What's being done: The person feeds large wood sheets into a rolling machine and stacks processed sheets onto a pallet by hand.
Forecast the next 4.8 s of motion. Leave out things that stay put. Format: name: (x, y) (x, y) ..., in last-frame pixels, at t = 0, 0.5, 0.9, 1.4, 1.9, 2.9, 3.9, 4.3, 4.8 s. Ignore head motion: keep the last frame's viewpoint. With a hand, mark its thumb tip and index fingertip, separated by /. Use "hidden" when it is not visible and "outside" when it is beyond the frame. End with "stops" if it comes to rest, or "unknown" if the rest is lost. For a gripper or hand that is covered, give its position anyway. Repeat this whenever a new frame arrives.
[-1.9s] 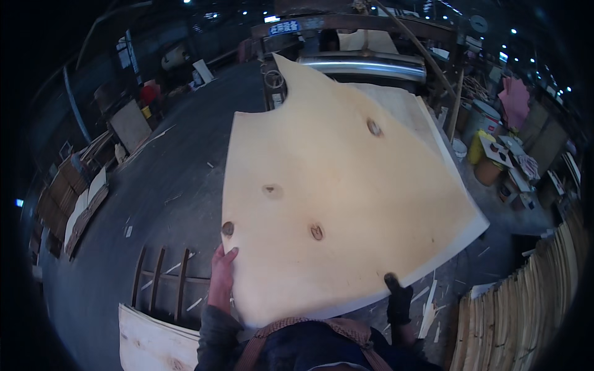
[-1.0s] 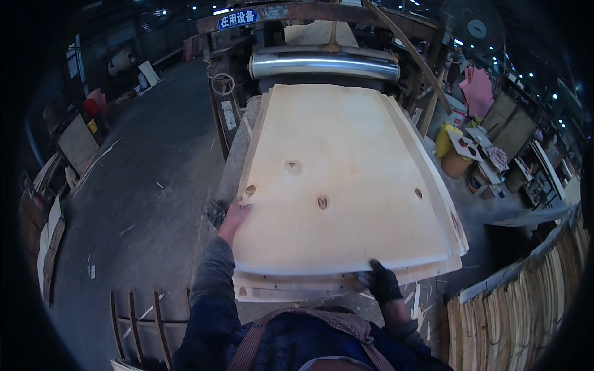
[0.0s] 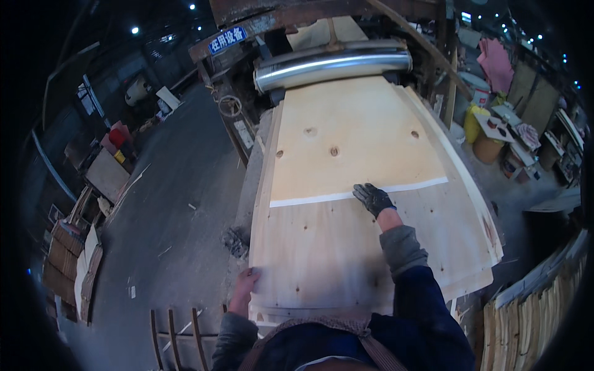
pale veneer sheet with oval knots: (351, 128) (305, 113) (305, 113) hidden hidden hidden hidden hidden hidden
tan veneer sheet with small specks: (348, 223) (351, 191) (336, 192) (346, 154) (342, 117) hidden hidden hidden hidden
tan veneer sheet with small specks: hidden hidden (302, 305) (302, 305) (302, 305) (362, 164) (317, 104) hidden hidden
veneer sheet with grey streaks: hidden hidden hidden hidden hidden (343, 287) (343, 206) (349, 183) (347, 137)
left hand: (259, 274)/(258, 269) (247, 272)/(244, 256) (235, 255)/(234, 238) (262, 282)/(251, 272) (258, 280)/(252, 274) (259, 279)/(248, 268) (230, 262)/(229, 249) (235, 255)/(233, 242) (269, 283)/(253, 273)
right hand: (369, 186)/(364, 184) (345, 262)/(337, 259) (373, 301)/(365, 305) (365, 229)/(360, 231) (345, 261)/(338, 251) (367, 253)/(365, 250) (370, 314)/(362, 317) (374, 278)/(368, 279) (351, 210)/(346, 207)

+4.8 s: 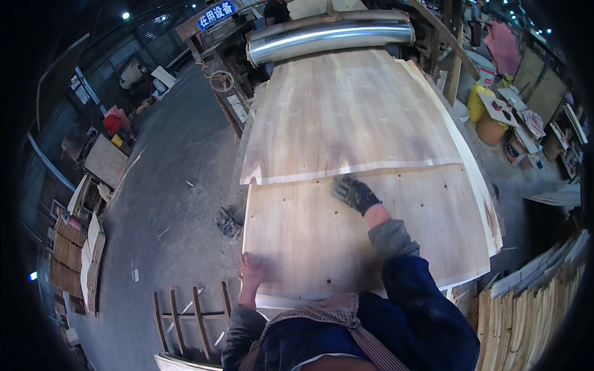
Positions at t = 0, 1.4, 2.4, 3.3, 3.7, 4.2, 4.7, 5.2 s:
brownish veneer sheet: (343, 218) (348, 114) (302, 72) hidden hidden hidden hidden hidden
white veneer sheet with oval knots: hidden (338, 238) (335, 181) (352, 99) (347, 69) (347, 69) hidden hidden
white veneer sheet with two bark scars: hidden hidden hidden (359, 150) (359, 150) (359, 150) (359, 150) (368, 161)
long rusty lever bar: (447, 37) (447, 37) (447, 37) (431, 23) (426, 19) (406, 16) (423, 86) (488, 145)
left hand: (263, 263)/(247, 253) (262, 266)/(247, 254) (229, 247)/(230, 233) (261, 266)/(253, 257) (258, 273)/(249, 263) (263, 268)/(257, 261) (264, 258)/(257, 251) (258, 258)/(257, 247)
right hand: (345, 186)/(340, 182) (361, 189)/(354, 189) (377, 297)/(371, 298) (370, 148)/(365, 150) (455, 57)/(465, 45) (440, 78)/(441, 78) (480, 263)/(469, 251) (506, 246)/(498, 244)

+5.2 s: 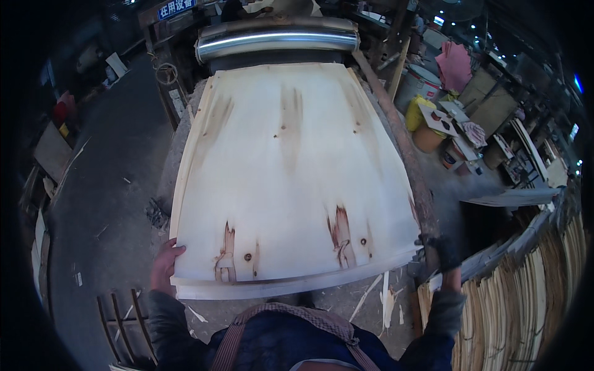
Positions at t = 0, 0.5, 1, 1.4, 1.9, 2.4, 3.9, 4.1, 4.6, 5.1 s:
white veneer sheet with two bark scars: (292, 158) (293, 157) (277, 154) (266, 161) (272, 158) (267, 152) (248, 184) (245, 166) (267, 98) (259, 74)
tan straight-grained veneer sheet: hidden hidden hidden hidden hidden hidden hidden (251, 284) (251, 284) (263, 164)
long rusty lever bar: (401, 134) (398, 140) (382, 141) stops
left hand: (183, 248)/(182, 238) (174, 247)/(176, 239) (165, 219)/(170, 209) (183, 243)/(177, 229) (175, 233)/(174, 226) (161, 207)/(156, 195) unknown
right hand: (433, 238)/(425, 237) (444, 227)/(437, 228) (329, 274)/(320, 284) (306, 274)/(298, 276) (307, 269)/(302, 271) (311, 254)/(298, 257) (338, 257)/(333, 253) (318, 241)/(315, 239) (280, 154)/(272, 156) (285, 254)/(274, 257)

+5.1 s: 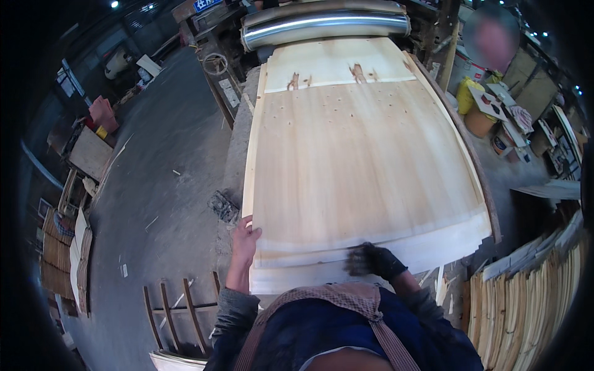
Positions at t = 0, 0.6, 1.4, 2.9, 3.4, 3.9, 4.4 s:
tan straight-grained veneer sheet: (353, 153) (350, 133) (342, 72) hidden hidden hidden hidden
white veneer sheet with small knots: hidden hidden hidden (361, 163) (348, 165) (349, 141) (349, 91)
left hand: (260, 230)/(256, 217) (249, 229)/(244, 216) (258, 247)/(255, 235) (264, 255)/(246, 246) (249, 249)/(248, 234) (238, 235)/(234, 223) (273, 257)/(250, 246)
right hand: (367, 243)/(355, 247) (379, 227)/(374, 233) (354, 221)/(348, 213) (353, 171)/(347, 169) (371, 270)/(359, 273) (378, 236)/(375, 241) (356, 165)/(350, 164)

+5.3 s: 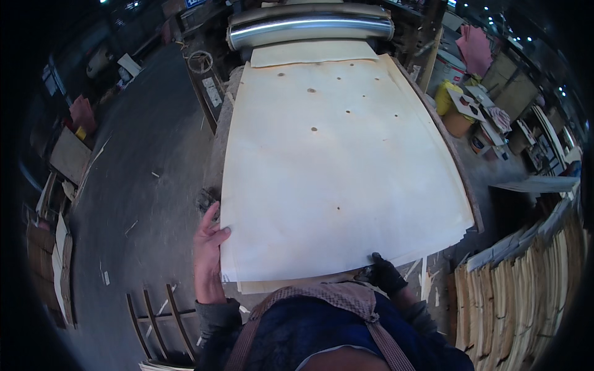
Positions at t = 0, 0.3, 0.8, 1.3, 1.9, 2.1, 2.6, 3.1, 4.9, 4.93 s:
white veneer sheet with small knots: (334, 153) (332, 139) (337, 151) (328, 145) stops
left hand: (230, 232)/(219, 204) (232, 229)/(225, 212) (243, 259)/(238, 244) (273, 224)/(261, 212) (272, 224)/(260, 212) (271, 224)/(260, 211) (271, 223)/(260, 213) outside outside outside
right hand: (374, 256)/(364, 262) (361, 233)/(356, 237) (364, 263)/(360, 269) (383, 214)/(382, 206) (364, 208)/(372, 194) (364, 207)/(371, 193) (366, 210)/(371, 195) (325, 289)/(320, 272) outside outside

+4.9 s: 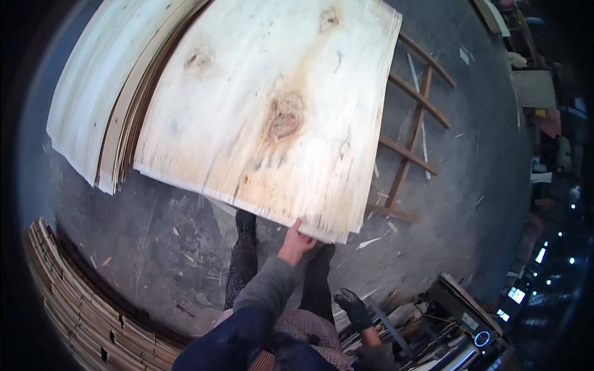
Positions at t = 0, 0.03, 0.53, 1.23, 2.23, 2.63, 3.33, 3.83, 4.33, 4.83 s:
veneer sheet with large knot and crack: (269, 107) (268, 106) (251, 98) (188, 114) outside hidden outside outside outside outside
left hand: (298, 219)/(304, 221) (299, 221)/(306, 222) (218, 229)/(230, 226) (206, 205)/(210, 198) unknown
right hand: (341, 302)/(340, 293) (338, 297)/(336, 288) (252, 151)/(266, 131) (205, 173)/(199, 158) (276, 286)/(262, 280) (334, 339)/(324, 328) outside outside outside outside

